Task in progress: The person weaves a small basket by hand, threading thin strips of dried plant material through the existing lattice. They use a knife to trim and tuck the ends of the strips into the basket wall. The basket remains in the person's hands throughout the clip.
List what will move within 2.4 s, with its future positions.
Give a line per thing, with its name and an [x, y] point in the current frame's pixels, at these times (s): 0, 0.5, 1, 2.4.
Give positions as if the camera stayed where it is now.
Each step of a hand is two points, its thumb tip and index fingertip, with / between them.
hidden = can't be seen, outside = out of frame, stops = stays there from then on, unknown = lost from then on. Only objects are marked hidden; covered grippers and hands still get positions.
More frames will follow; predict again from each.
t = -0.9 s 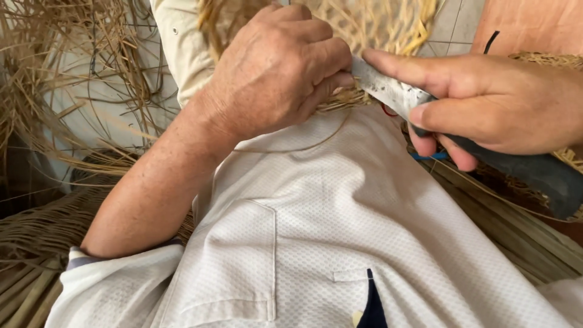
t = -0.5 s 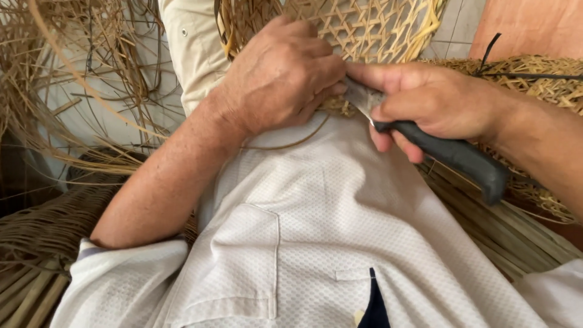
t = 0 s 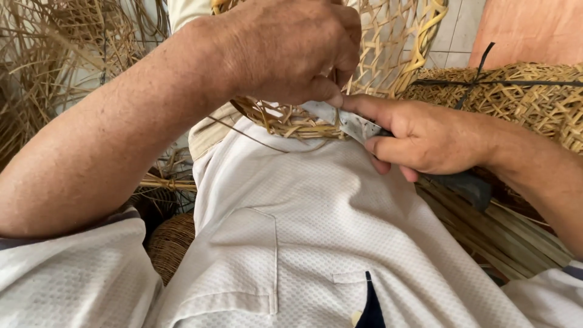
small woven lattice basket: [351, 59] [255, 103] [259, 103] [267, 88]
black-handled knife: [387, 141] [370, 118] [394, 157] [386, 156]
long thin weaving strip: [251, 138] [210, 180] [186, 203] [45, 153]
left hand: [336, 100]/[327, 85] [329, 80]/[307, 78] [332, 65]/[318, 60] [347, 20]/[329, 18]
right hand: [370, 146]/[327, 99] [368, 136]/[314, 106] [387, 169]/[355, 96] [374, 154]/[358, 100]

